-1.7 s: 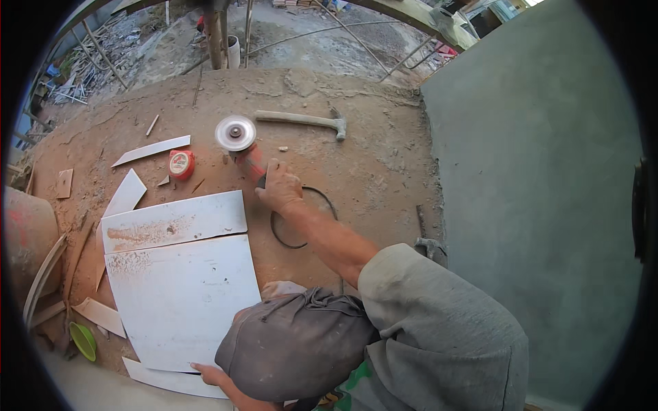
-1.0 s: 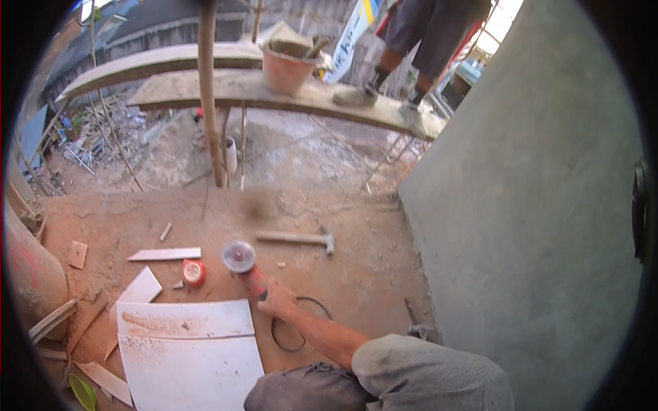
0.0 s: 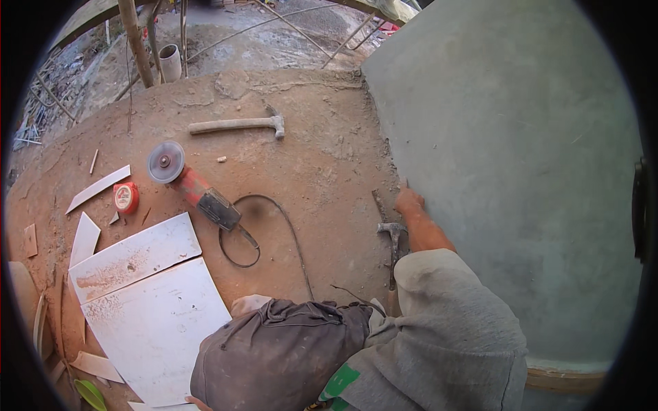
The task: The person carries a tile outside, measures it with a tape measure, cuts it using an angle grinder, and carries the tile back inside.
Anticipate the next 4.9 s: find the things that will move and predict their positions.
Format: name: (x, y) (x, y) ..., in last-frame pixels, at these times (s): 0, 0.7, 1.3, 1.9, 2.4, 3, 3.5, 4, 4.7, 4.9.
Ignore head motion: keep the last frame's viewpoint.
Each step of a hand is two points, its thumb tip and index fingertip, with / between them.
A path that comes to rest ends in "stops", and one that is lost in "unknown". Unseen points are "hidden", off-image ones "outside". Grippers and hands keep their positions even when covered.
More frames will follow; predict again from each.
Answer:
left hand: (186, 396)/(185, 400) (192, 394)/(182, 400) (196, 395)/(183, 399) (190, 400)/(202, 397) (187, 383)/(190, 387) (188, 379)/(191, 385) (173, 375)/(186, 382) (175, 378)/(182, 380) (168, 389)/(173, 386) (169, 391)/(173, 386)
right hand: (400, 200)/(406, 176) (400, 204)/(403, 180) (400, 195)/(408, 169) (396, 192)/(406, 167) (394, 182)/(404, 172) (222, 261)/(223, 252) (220, 261)/(218, 248) (412, 181)/(422, 172) (392, 199)/(403, 175) (392, 199)/(406, 178)

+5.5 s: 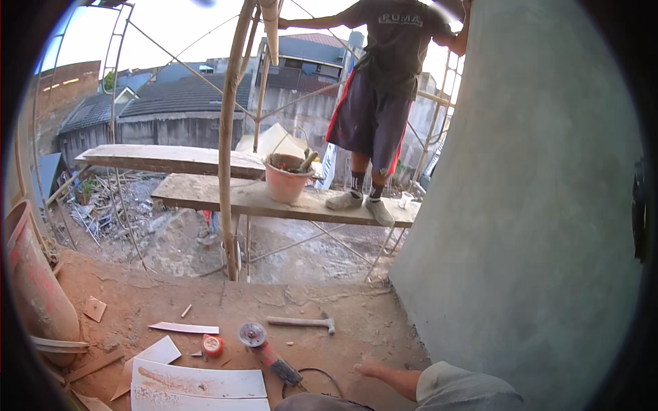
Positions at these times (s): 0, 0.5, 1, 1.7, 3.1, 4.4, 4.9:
large white tile: (197, 405) (197, 405) (197, 405) outside (579, 322) hidden hidden
right hand: (355, 369)/(364, 363) (289, 406)/(293, 402) outside outside outside unknown

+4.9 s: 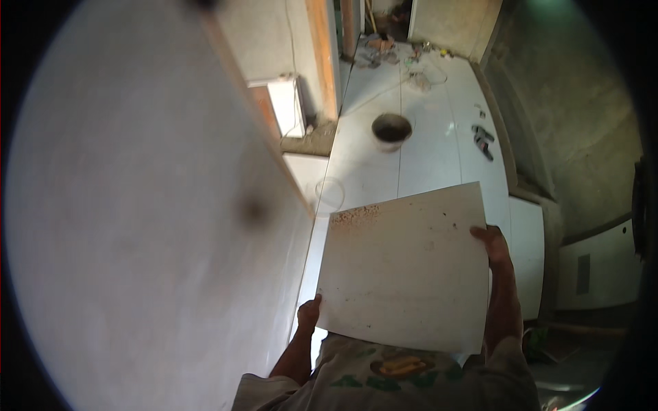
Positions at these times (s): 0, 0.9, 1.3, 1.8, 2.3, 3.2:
large white tile: (404, 269) (373, 86) (313, 63) (251, 75) (184, 121) (152, 259)
left hand: (319, 297)/(320, 307) (322, 130)/(331, 142) (275, 121)/(290, 131) (228, 140)/(249, 145) (182, 175)/(200, 178) (181, 276)/(187, 277)
right hand: (477, 231)/(470, 233) (440, 75)/(439, 80) (371, 33)/(371, 39) (289, 36)/(289, 43) (206, 73)/(210, 80) (127, 240)/(131, 235)

